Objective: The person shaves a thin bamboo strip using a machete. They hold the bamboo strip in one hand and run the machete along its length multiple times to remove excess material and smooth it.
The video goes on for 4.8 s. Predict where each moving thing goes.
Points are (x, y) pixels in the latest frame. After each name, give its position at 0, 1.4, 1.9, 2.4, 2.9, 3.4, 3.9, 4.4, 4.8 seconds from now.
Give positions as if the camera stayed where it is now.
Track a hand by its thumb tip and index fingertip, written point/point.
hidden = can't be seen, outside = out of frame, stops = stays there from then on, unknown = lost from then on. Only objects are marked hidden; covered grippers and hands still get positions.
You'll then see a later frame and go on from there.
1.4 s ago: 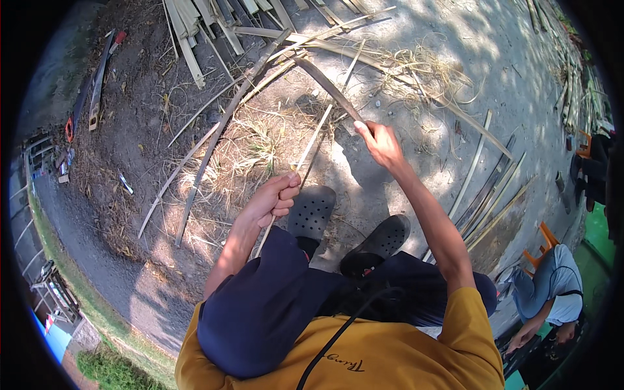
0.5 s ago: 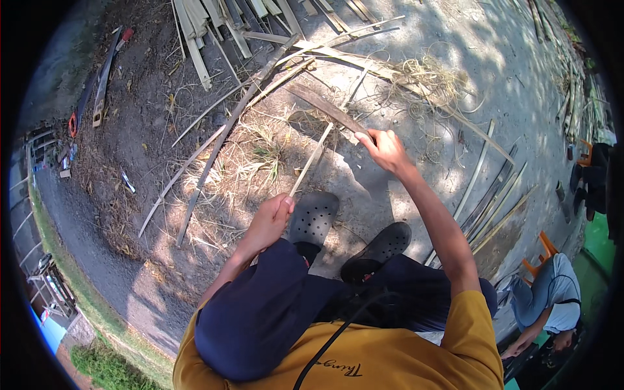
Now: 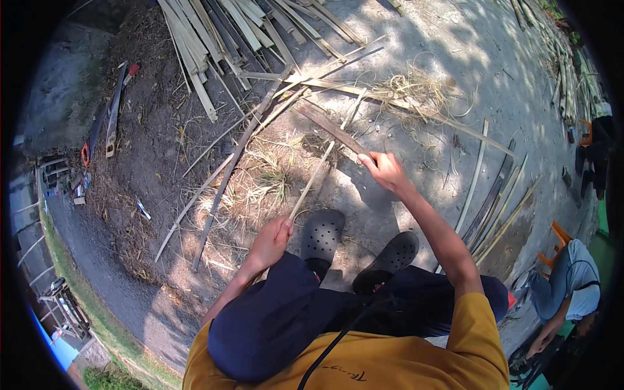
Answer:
machete with wooden handle: (338, 134) (298, 131) (238, 156) (257, 147) (255, 139) (267, 119) (305, 125) (308, 115) (311, 115)
thin pale bamboo strip: (303, 195) (207, 165) (205, 177) (207, 180) (207, 174) (203, 130) (213, 82) (231, 65) (245, 58)
left hand: (289, 217)/(289, 231) (198, 164)/(182, 180) (198, 179)/(184, 202) (201, 182)/(186, 206) (196, 175)/(180, 197) (196, 128)/(176, 146) (209, 75)/(186, 97) (214, 53)/(197, 65) (226, 45)/(209, 52)
right hand: (359, 154)/(369, 164) (308, 159)/(308, 179) (264, 190)/(265, 193) (280, 177)/(282, 176) (280, 174)/(281, 176) (289, 155)/(284, 163) (314, 145)/(303, 154) (307, 134)/(292, 143) (314, 129)/(299, 139)

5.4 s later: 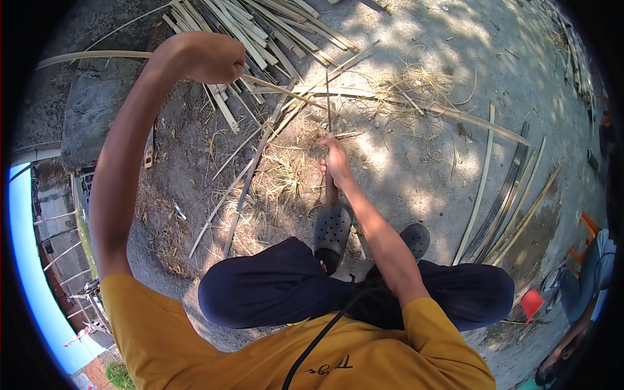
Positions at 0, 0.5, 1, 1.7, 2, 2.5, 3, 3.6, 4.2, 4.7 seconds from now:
machete with wooden handle: (330, 119) (255, 122) (310, 124) (338, 162) (348, 142) (345, 138) (346, 133) (337, 153) (356, 124) (378, 175)
thin pale bamboo strip: (244, 77) (211, 141) (305, 166) (333, 178) (333, 180) (333, 180) (328, 183) (317, 187) (299, 211) (299, 190)
left hand: (226, 67)/(210, 77) (204, 137)/(196, 146) (296, 175)/(297, 186) (331, 179)/(329, 189) (327, 187)/(326, 198) (326, 185)/(327, 197) (321, 191)/(319, 202) (310, 198)/(308, 209) (284, 227)/(283, 238) (289, 197)/(287, 206)
right hand: (328, 129)/(317, 138) (283, 150)/(287, 150) (333, 156)/(345, 146) (357, 175)/(370, 166) (363, 157)/(378, 151) (361, 159)/(375, 154) (365, 158)/(377, 153) (359, 168)/(369, 161) (381, 153)/(389, 144) (400, 189)/(408, 173)

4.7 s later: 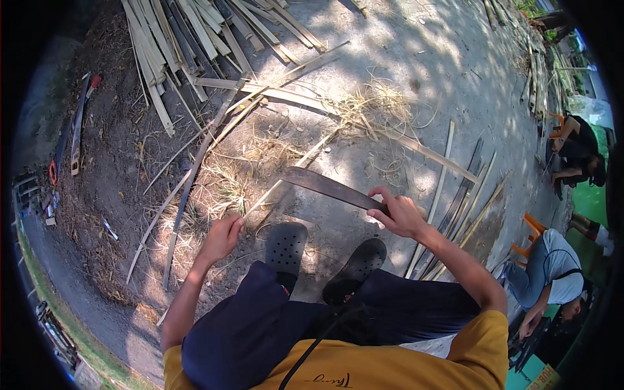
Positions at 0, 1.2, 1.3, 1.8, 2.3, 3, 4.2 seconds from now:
machete with wooden handle: (343, 193) (375, 220) (380, 227) (383, 217) (390, 217) (389, 219) (261, 146)
thin pale bamboo strip: (253, 208) (253, 158) (210, 155) (140, 115) (179, 114) (169, 77) (221, 194)
left hand: (241, 216)/(238, 226) (247, 163)/(241, 164) (210, 158)/(205, 161) (138, 119)/(131, 117) (178, 124)/(185, 119) (168, 81)/(172, 96) (212, 195)/(214, 210)
right hand: (369, 210)/(375, 192) (402, 240)/(412, 217) (413, 250)/(423, 227) (416, 245)/(428, 221) (420, 248)/(432, 225) (418, 244)/(431, 221) (279, 174)/(291, 169)

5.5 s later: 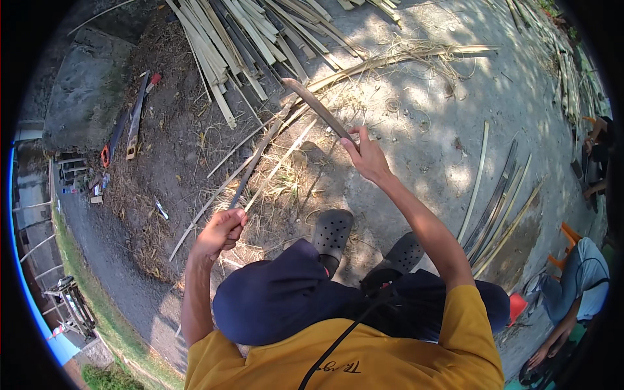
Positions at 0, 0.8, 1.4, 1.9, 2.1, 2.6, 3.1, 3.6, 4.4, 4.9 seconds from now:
machete with wooden handle: (325, 114) (360, 73) (337, 139) (322, 155) (363, 115) (350, 126) (372, 106) (373, 95) (363, 80) (442, 52)
thin pale bamboo strip: (251, 202) (231, 205) (294, 185) (281, 207) (274, 221) (284, 204) (275, 220) (268, 217) (262, 219) (207, 200)
left hand: (242, 208)/(241, 223) (225, 212)/(226, 227) (286, 194)/(287, 209) (271, 217)/(272, 225) (268, 227)/(268, 232) (279, 208)/(278, 216) (265, 228)/(264, 235) (257, 229)/(256, 232) (249, 231)/(248, 236) (204, 229)/(208, 228)
right hand: (343, 137)/(354, 131) (369, 97)/(362, 104) (362, 162)/(373, 144) (352, 171)/(361, 154) (380, 139)/(391, 132) (373, 154)/(382, 146) (383, 135)/(396, 127) (361, 125)/(390, 95) (364, 118)/(380, 87) (437, 66)/(459, 55)

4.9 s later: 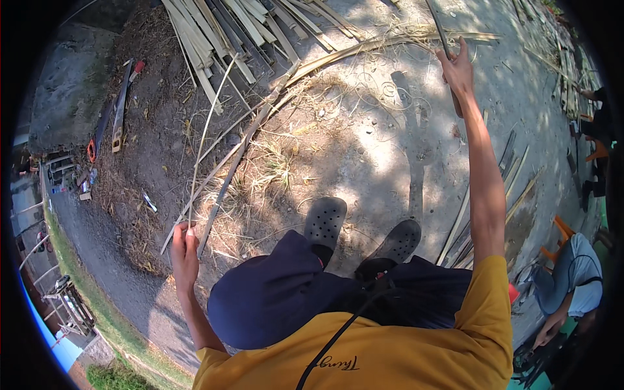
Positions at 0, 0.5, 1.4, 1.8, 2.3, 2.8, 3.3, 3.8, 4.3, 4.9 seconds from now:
machete with wooden handle: (442, 35) (422, 101) (390, 146) (395, 136) (399, 139) (400, 136) (393, 137) (357, 158) (353, 158) (342, 162)
thin pale bamboo strip: (192, 195) (341, 143) (344, 171) (343, 175) (348, 176) (346, 180) (360, 168) (367, 167) (367, 164) (363, 169)
left hand: (191, 227)/(195, 224) (332, 146)/(340, 146) (334, 177)/(332, 170) (338, 184)/(341, 169) (346, 188)/(345, 180) (335, 189)/(337, 184) (354, 171)/(358, 174) (359, 173)/(358, 185) (355, 172)/(352, 184) (351, 175)/(351, 186)
right hand: (436, 50)/(459, 39) (444, 147)/(456, 122) (395, 178)/(383, 177) (403, 176)/(404, 170) (400, 174)/(399, 164) (401, 171)/(400, 173) (399, 173)/(398, 185) (371, 185)/(382, 189) (370, 182)/(383, 186) (364, 184)/(378, 184)

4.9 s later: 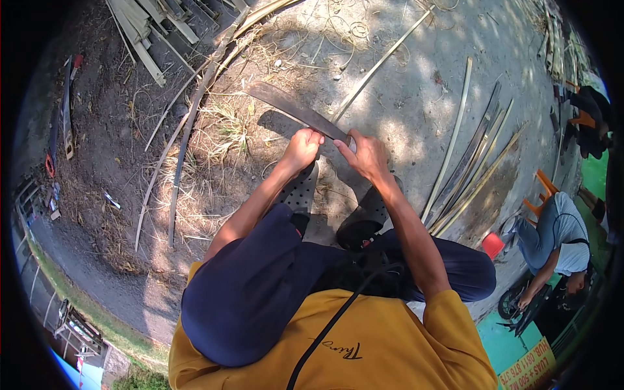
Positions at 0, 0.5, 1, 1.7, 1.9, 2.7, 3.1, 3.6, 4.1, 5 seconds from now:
machete with wooden handle: (307, 116) (320, 100) (318, 96) (311, 100) (328, 85) (330, 73) (304, 95) (314, 85) (310, 90) (327, 70)
thin pale bamboo strip: (331, 122) (328, 123) (326, 122) (321, 126) (323, 124) (315, 128) (310, 123) (308, 128) (307, 126) (320, 108)
left hand: (319, 129)/(319, 142) (319, 127)/(319, 141) (319, 127)/(317, 141) (313, 130)/(314, 141) (312, 133)/(311, 146) (300, 142)/(297, 158) (297, 133)/(295, 149) (294, 140)/(291, 156) (293, 141)/(291, 157) (311, 120)/(310, 130)
right hand: (334, 140)/(351, 137) (340, 129)/(356, 129) (342, 125)/(356, 130) (338, 126)/(352, 128) (351, 115)/(363, 119) (353, 104)/(365, 111) (337, 115)/(348, 121) (342, 109)/(352, 112) (337, 116)/(350, 118) (345, 109)/(358, 114)

